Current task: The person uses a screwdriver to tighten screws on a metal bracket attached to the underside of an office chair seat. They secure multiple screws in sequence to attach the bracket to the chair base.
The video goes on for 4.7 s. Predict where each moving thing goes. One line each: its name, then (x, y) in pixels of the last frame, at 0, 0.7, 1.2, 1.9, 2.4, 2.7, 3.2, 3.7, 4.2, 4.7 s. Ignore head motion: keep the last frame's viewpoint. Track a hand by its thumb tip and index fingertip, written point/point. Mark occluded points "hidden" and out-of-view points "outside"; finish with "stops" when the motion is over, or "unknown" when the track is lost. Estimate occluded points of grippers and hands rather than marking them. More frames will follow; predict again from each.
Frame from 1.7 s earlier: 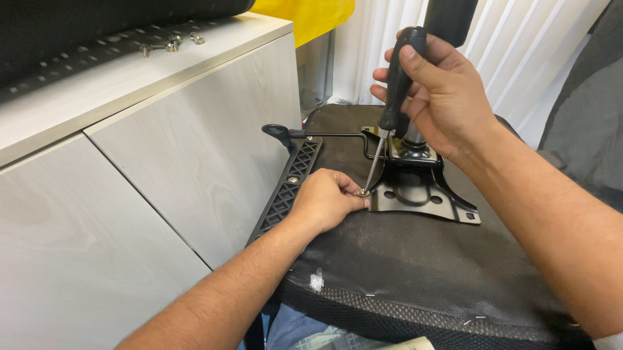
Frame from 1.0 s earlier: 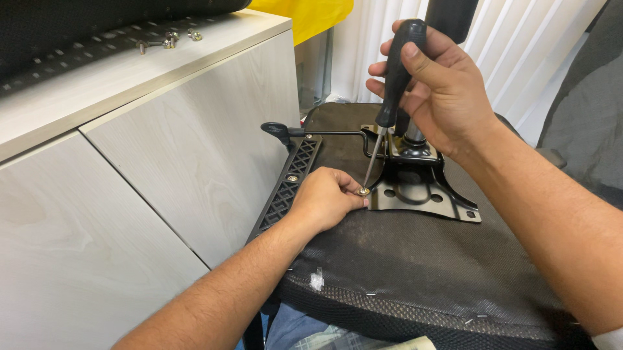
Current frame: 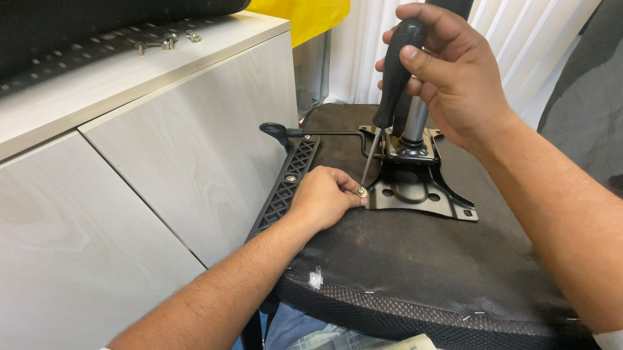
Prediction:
black-handled screwdriver: (387, 103) (388, 105) (384, 105) (376, 105) (375, 106) (379, 110) stops
left hand: (364, 200)/(359, 196) (365, 201)/(359, 196) (366, 203)/(358, 186) stops
right hand: (404, 52)/(401, 13) (401, 56)/(400, 18) (398, 50)/(382, 22) (377, 43)/(365, 17) (371, 48)/(364, 24) (371, 54)/(380, 43) (375, 53)/(384, 54) (371, 59)/(376, 52) (371, 52)/(372, 49) (369, 49)/(377, 48)

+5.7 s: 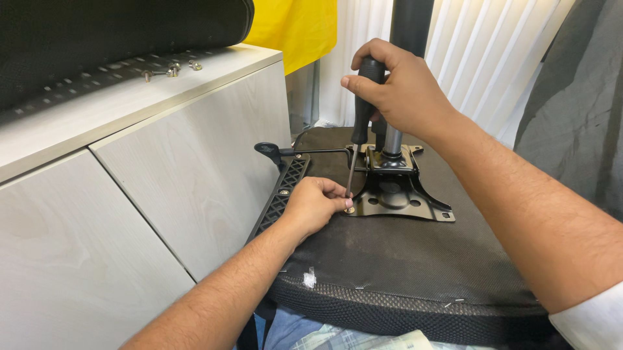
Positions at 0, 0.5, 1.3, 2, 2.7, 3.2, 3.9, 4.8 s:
right hand: (345, 82)/(356, 74) (345, 81)/(348, 75) (354, 70)/(343, 42) (337, 81)/(337, 62) (340, 82)/(346, 74) (348, 74)/(361, 65) (346, 80)/(351, 74) (335, 78)/(345, 69)

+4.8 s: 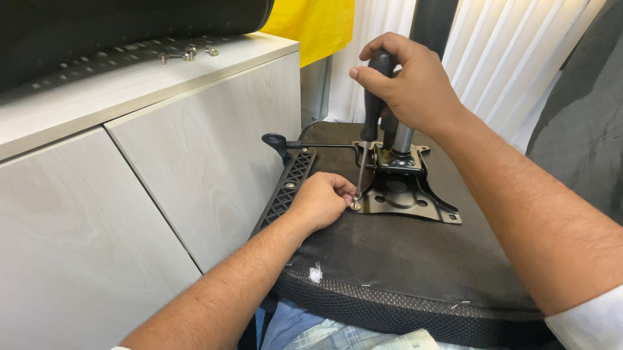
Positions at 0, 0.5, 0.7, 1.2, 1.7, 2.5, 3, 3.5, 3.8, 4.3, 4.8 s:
right hand: (354, 71)/(364, 63) (361, 70)/(357, 57) (356, 76)/(364, 69) (352, 77)/(360, 69) (352, 77)/(362, 62) (366, 68)/(354, 55) (368, 71)/(358, 57) (366, 61)/(353, 60) (352, 67)/(363, 68) (353, 68)/(354, 67) (360, 66)/(350, 52)

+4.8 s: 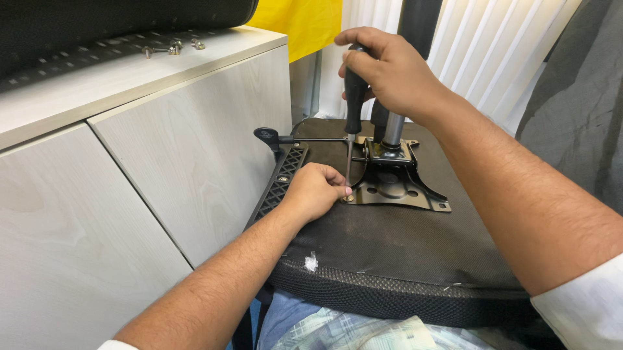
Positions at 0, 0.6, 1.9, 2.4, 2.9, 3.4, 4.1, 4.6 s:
right hand: (347, 56)/(338, 42) (338, 57)/(328, 50) (348, 59)/(339, 47) (350, 55)/(341, 44) (360, 52)/(344, 44) (355, 49)/(338, 45) (353, 69)/(360, 72) (346, 66)/(357, 67)

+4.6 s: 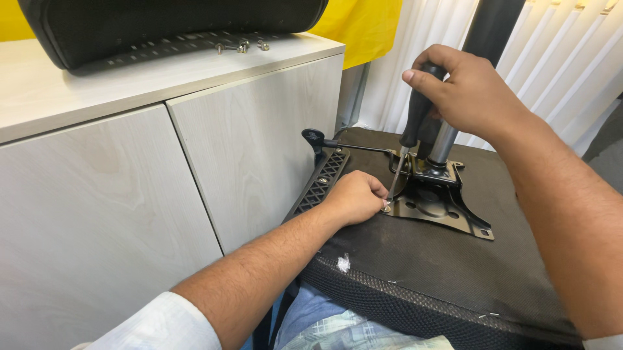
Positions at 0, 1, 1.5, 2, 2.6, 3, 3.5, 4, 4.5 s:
right hand: (412, 79)/(421, 81) (412, 87)/(419, 89) (418, 83)/(413, 75) (411, 82)/(411, 73) (424, 82)/(420, 77) (419, 79)/(411, 81) (429, 74)/(409, 85) (417, 72)/(403, 79) (423, 74)/(418, 77)

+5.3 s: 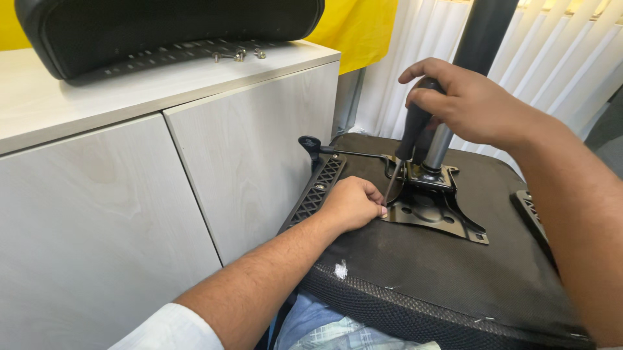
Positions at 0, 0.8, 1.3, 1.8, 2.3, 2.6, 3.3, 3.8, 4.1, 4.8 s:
right hand: (411, 95)/(402, 82) (404, 93)/(400, 88) (412, 97)/(414, 92) (391, 106)/(403, 96) (400, 94)/(406, 94) (403, 96)/(404, 80) (397, 98)/(408, 99) (399, 95)/(409, 99) (405, 93)/(403, 73) (404, 95)/(412, 99)

